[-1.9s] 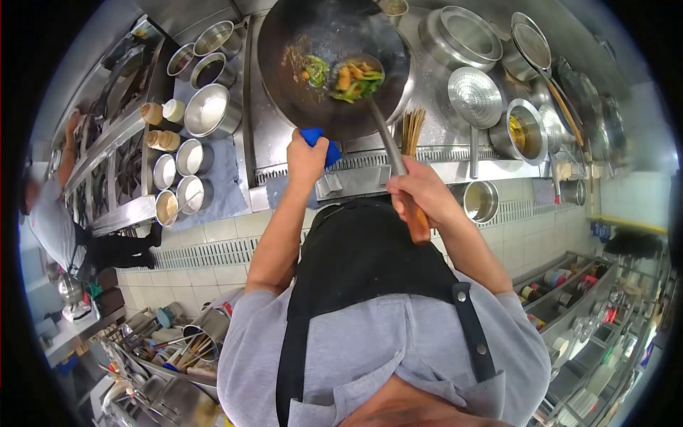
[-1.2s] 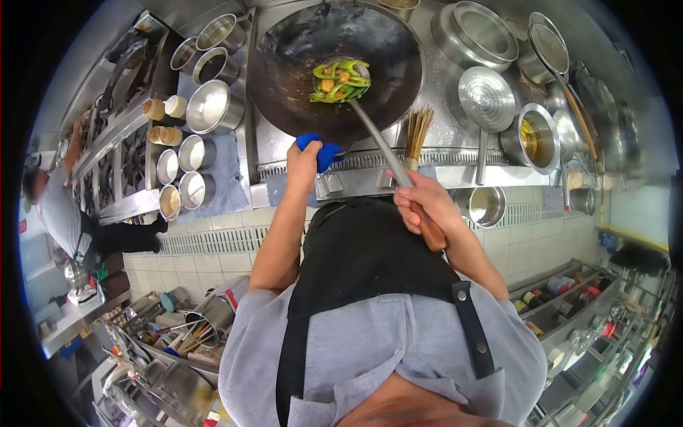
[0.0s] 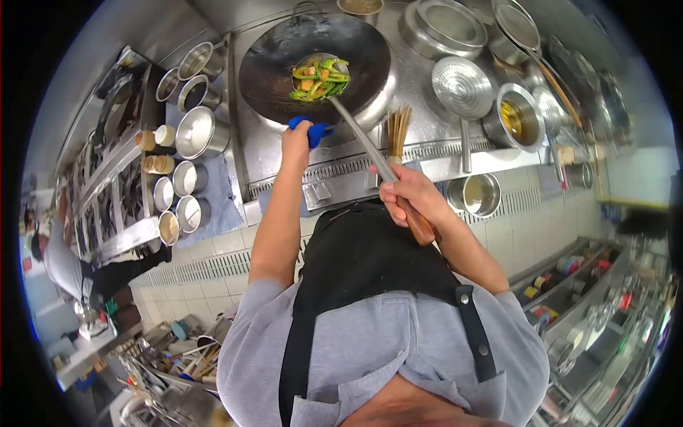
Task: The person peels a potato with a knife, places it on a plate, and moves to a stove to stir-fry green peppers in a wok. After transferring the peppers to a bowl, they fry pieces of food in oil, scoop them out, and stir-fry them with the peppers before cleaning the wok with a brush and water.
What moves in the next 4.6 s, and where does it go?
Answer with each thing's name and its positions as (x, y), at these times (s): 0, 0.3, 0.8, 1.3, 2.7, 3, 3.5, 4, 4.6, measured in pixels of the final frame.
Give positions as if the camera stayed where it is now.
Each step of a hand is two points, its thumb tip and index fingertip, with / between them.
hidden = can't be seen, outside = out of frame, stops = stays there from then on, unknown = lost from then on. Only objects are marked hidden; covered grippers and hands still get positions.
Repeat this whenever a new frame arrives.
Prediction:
steel ladle with wooden handle: (361, 137) (380, 145) (518, 265) (563, 333) (585, 351) (582, 355) (580, 356) (580, 356) (577, 363)
blue cloth: (311, 130) (311, 134) (339, 185) stops
stir-fried green peppers and food pieces: (319, 80) (355, 66) (489, 145) (568, 278) (578, 341) stops
left hand: (309, 123)/(310, 124) (302, 124)/(310, 127) (350, 183)/(328, 167) (481, 249)/(483, 237) (537, 226)/(534, 220) (536, 229)/(532, 224) (552, 259)/(551, 252) (518, 243)/(514, 236) (436, 243)/(433, 239)
right hand: (387, 186)/(372, 170) (400, 203)/(388, 184) (500, 310)/(497, 288) (544, 353)/(545, 343) (576, 348)/(575, 351) (572, 353)/(573, 356) (567, 356)/(569, 359) (569, 355)/(571, 358) (571, 360)/(570, 361)

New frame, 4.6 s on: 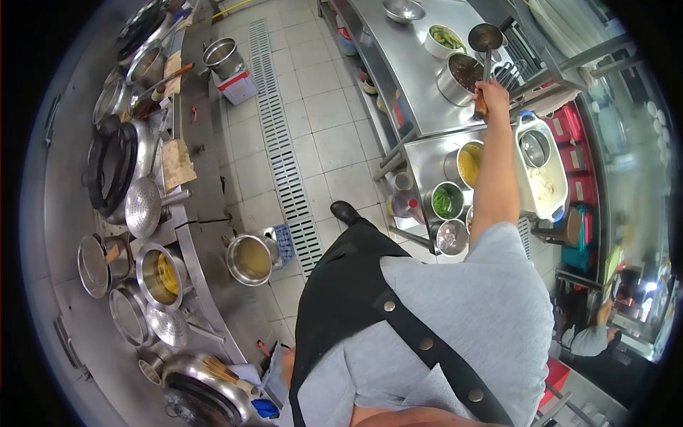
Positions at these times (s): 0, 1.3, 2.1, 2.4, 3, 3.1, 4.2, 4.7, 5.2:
steel ladle with wooden handle: (487, 66) (492, 72) (475, 55) (393, 30) (165, 349) (193, 379) (152, 393) (193, 405) (140, 350)
left hand: (296, 333)/(294, 333) (283, 278)/(282, 281) (281, 264)/(280, 265) (283, 265)/(280, 270) (310, 359)/(306, 358) (318, 375)/(316, 374) (285, 353)/(287, 351) (281, 369)/(281, 366) outside
right hand: (478, 84)/(480, 85) (495, 96)/(499, 89) (476, 85)/(483, 74) (423, 75)/(423, 56) (223, 341)/(213, 333) (222, 370)/(217, 364) (156, 393)/(157, 388) (210, 410)/(201, 400) (159, 352)/(157, 348)

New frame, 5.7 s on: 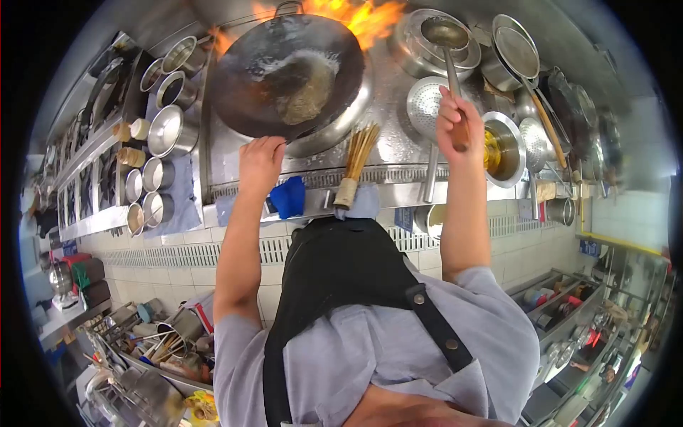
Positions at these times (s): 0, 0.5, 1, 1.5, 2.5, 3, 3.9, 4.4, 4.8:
steel ladle with wooden handle: (452, 77) (267, 156) (212, 167) (208, 133) (178, 138) (249, 130) (199, 106) stops
blue cloth: (287, 197) (287, 197) (287, 197) (287, 197) (287, 197) (287, 197) (287, 197) (290, 195) (217, 199)
bamboo wok brush: (355, 165) (355, 165) (354, 162) (276, 80) (332, 7) (370, 74) (417, 102) (255, 102) (270, 77)
left hand: (283, 148)/(281, 142) (272, 180)/(267, 165) (248, 179)/(261, 176) (226, 167)/(241, 164) (221, 188)/(219, 167) (258, 209)/(253, 185) (337, 184)/(328, 165) (283, 205)/(277, 189) (194, 189)/(208, 179)
right hand: (459, 101)/(446, 90) (319, 158)/(299, 156) (334, 193)/(358, 172) (311, 111)/(302, 87) (279, 31)/(317, 1) (365, 118)/(386, 95) (418, 156)/(431, 132) (254, 122)/(258, 103) (262, 100)/(271, 82)

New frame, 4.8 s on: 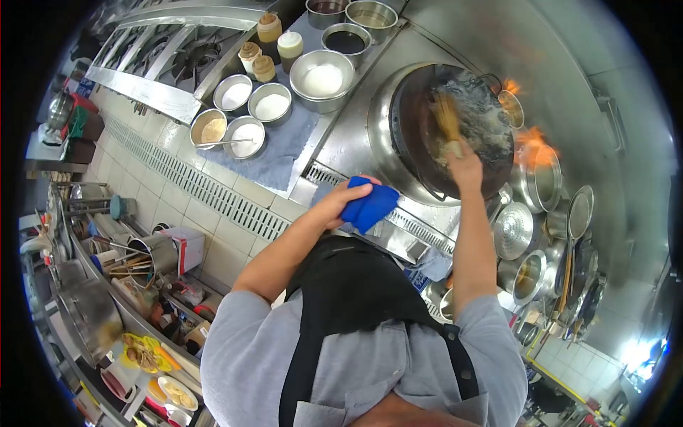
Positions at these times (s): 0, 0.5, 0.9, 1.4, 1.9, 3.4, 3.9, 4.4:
blue cloth: (369, 205) (348, 218) (367, 219) (351, 211) (353, 213) (346, 201) (353, 203) (362, 211)
bamboo wok brush: (449, 126) (448, 126) (467, 125) (479, 130) (471, 124) (446, 152) (430, 145) (472, 158)
left hand: (370, 187)/(379, 183) (356, 210)/(362, 200) (376, 213)/(376, 195) (353, 196)/(364, 197) (363, 204)/(365, 202) (351, 183)/(358, 187) (361, 187)/(367, 192) (374, 203)/(377, 207)
right hand: (450, 151)/(460, 139) (452, 156)/(462, 141) (465, 152)/(476, 141) (482, 159)/(490, 146) (469, 149)/(478, 139) (457, 187)/(463, 167) (441, 187)/(446, 168) (485, 195)/(485, 183)

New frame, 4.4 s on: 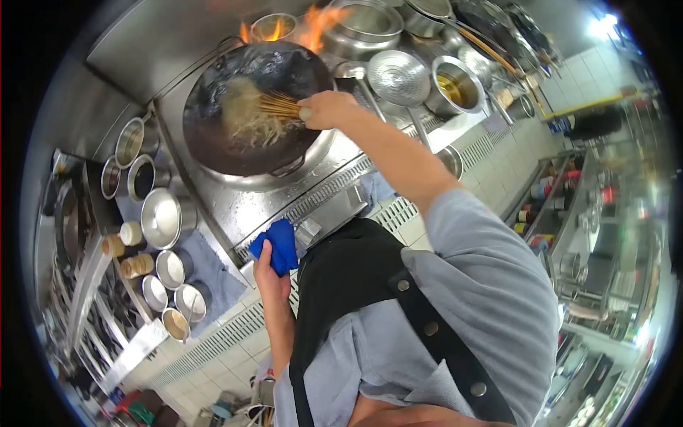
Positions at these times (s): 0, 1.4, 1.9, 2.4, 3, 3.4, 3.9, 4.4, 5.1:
black wok: (259, 109) (260, 102) (277, 102) (280, 76) (291, 75) (266, 108) (265, 109) (266, 108) (267, 102)
steel ladle with wooden handle: (370, 101) (378, 112) (399, 112) (360, 117) (371, 109) (390, 111) (375, 102) (388, 64) (392, 50)
blue cloth: (276, 247) (282, 175) (313, 179) (300, 149) (295, 162) (285, 180) (286, 172) (291, 210) (289, 169)
bamboo wok brush: (281, 106) (358, 159) stops
left hand: (265, 242)/(276, 235) (280, 158)/(280, 161) (316, 166)/(308, 168) (307, 141)/(288, 145) (300, 155)/(278, 154) (286, 169)/(284, 174) (285, 160)/(284, 162) (285, 198)/(293, 195) (281, 153)/(284, 158)
right hand: (312, 117)/(304, 109) (410, 153)/(410, 150) (444, 158)/(443, 158) (431, 162)/(430, 159) (427, 158)/(424, 156) (415, 152)/(417, 153) (398, 151)/(403, 150) (401, 117)/(403, 114) (416, 66)/(403, 65)

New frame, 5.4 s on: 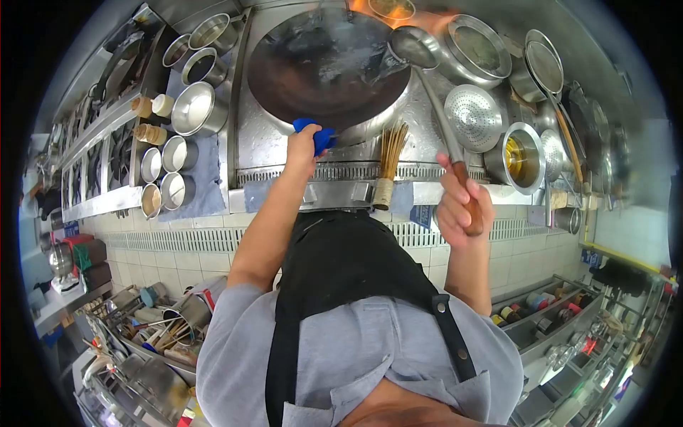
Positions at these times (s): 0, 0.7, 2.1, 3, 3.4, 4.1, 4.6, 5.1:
black wok: (329, 70) (316, 72) (308, 65) (306, 63) (306, 62) (320, 67) (331, 69) (345, 73)
steel ladle with wooden handle: (438, 112) (431, 118) (403, 93) (403, 93) (403, 93) (403, 93) (431, 126) (461, 118)
blue cloth: (315, 136) (261, 203) (323, 136) (324, 138) (325, 137) (326, 138) (323, 135) (338, 150)
bamboo wok brush: (390, 165) (390, 165) (339, 51) (317, 54) (324, 47) (394, 69) (393, 167) (393, 167)
left hand: (319, 126)/(318, 127) (256, 190)/(271, 191) (319, 123)/(324, 127) (322, 124)/(327, 127) (322, 124)/(328, 128) (327, 125)/(329, 130) (328, 125)/(327, 126) (339, 140)/(339, 141)
right hand: (476, 180)/(445, 158) (412, 173)/(425, 165) (348, 71)/(349, 53) (323, 77)/(327, 58) (327, 69)/(335, 56) (403, 97)/(408, 76) (400, 184)/(415, 167) (449, 174)/(450, 174)

